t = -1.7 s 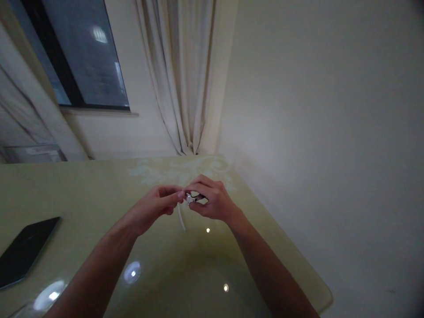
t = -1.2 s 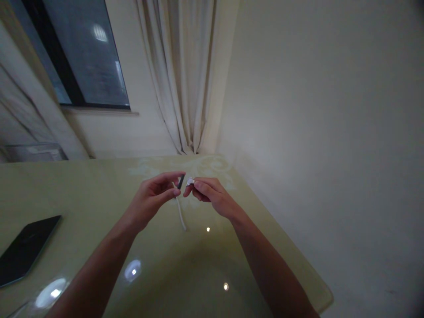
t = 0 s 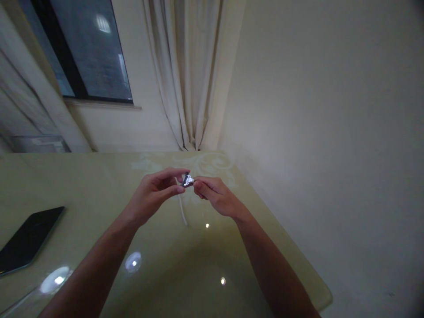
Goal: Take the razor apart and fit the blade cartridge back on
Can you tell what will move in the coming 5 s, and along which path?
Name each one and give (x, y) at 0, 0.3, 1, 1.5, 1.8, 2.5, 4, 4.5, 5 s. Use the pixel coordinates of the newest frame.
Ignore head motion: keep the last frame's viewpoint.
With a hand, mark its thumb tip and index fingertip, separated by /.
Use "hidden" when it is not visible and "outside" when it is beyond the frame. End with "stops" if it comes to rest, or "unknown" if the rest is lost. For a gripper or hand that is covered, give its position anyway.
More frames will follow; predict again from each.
silver and black razor handle: (192, 182) (192, 182) (186, 182) (193, 182) (195, 177) (168, 192) (209, 197) (217, 213) (220, 215)
razor blade cartridge: (185, 179) (185, 180) (182, 181) (180, 179) (185, 173) (170, 171) (215, 193) (213, 196) (212, 196)
razor blade cartridge: hidden hidden (230, 200) (230, 200) (230, 200) (230, 200) (230, 200) (232, 205) (227, 191)
beige toothbrush with dark bristles: (182, 205) (182, 205) (182, 205) (182, 205) (182, 205) (181, 209) (234, 189) (229, 192) (228, 182)
left hand: (187, 188)/(188, 173) (188, 189)/(189, 173) (183, 188)/(185, 175) (184, 186)/(185, 174) (184, 182)/(182, 171) (173, 174)/(173, 174) (209, 200)/(213, 190) (218, 202)/(214, 194) (219, 204)/(214, 194)
right hand: (194, 182)/(200, 197) (194, 183)/(199, 196) (187, 182)/(193, 196) (185, 181)/(190, 193) (187, 175)/(188, 185) (178, 202)/(182, 199) (228, 198)/(233, 196) (225, 202)/(228, 194) (219, 187)/(219, 190)

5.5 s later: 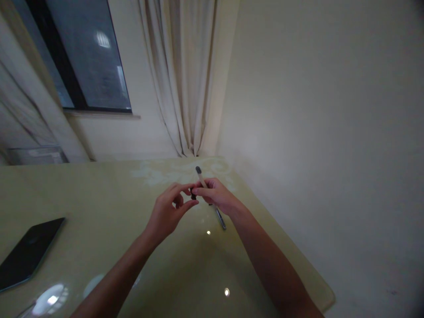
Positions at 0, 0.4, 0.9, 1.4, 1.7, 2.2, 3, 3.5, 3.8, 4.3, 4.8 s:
razor blade cartridge: (193, 193) (187, 182) (187, 184) (186, 185) (186, 185) (181, 184) (180, 185) (178, 185) (177, 182) (176, 181) (179, 186)
beige toothbrush with dark bristles: (205, 185) (210, 184) (205, 186) (202, 189) (200, 190) (197, 182) (192, 184) (188, 187) (187, 187) (187, 188) (192, 185)
left hand: (197, 200)/(196, 186) (185, 186)/(191, 186) (192, 194)/(185, 180) (189, 193)/(185, 181) (188, 193)/(184, 181) (183, 191)/(179, 180) stops
right hand: (191, 191)/(191, 193) (190, 189)/(191, 183) (188, 189)/(190, 192) (187, 189)/(190, 192) (186, 188)/(189, 190) (195, 178)/(186, 187) (191, 185)/(184, 180) stops

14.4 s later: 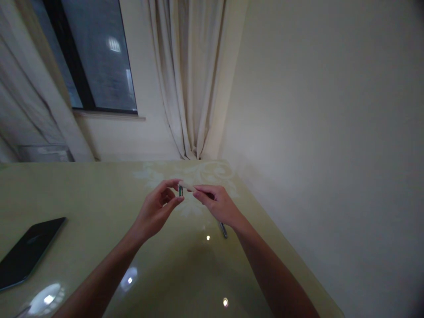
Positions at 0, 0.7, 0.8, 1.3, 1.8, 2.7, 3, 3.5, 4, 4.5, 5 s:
razor blade cartridge: (180, 191) (177, 187) (178, 188) (179, 189) (179, 189) (189, 195) (186, 196) (184, 195) (182, 193) stops
beige toothbrush with dark bristles: (194, 189) (197, 190) (196, 190) (196, 192) (198, 192) (201, 191) (200, 186) (198, 192) (197, 194) stops
left hand: (183, 196)/(181, 183) (181, 195)/(178, 182) (181, 195)/(178, 182) (181, 195)/(179, 182) (182, 197)/(180, 183) (192, 203)/(192, 188) (190, 201)/(189, 188) (187, 200)/(186, 186) stops
right hand: (194, 191)/(189, 190) (194, 194)/(189, 193) (195, 194)/(189, 191) (195, 196)/(189, 196) (196, 194)/(191, 197) (185, 200)/(189, 207) (199, 184)/(191, 193) (199, 191)/(193, 195) (198, 195)/(189, 194) (199, 196)/(190, 196) (199, 198)/(190, 197)

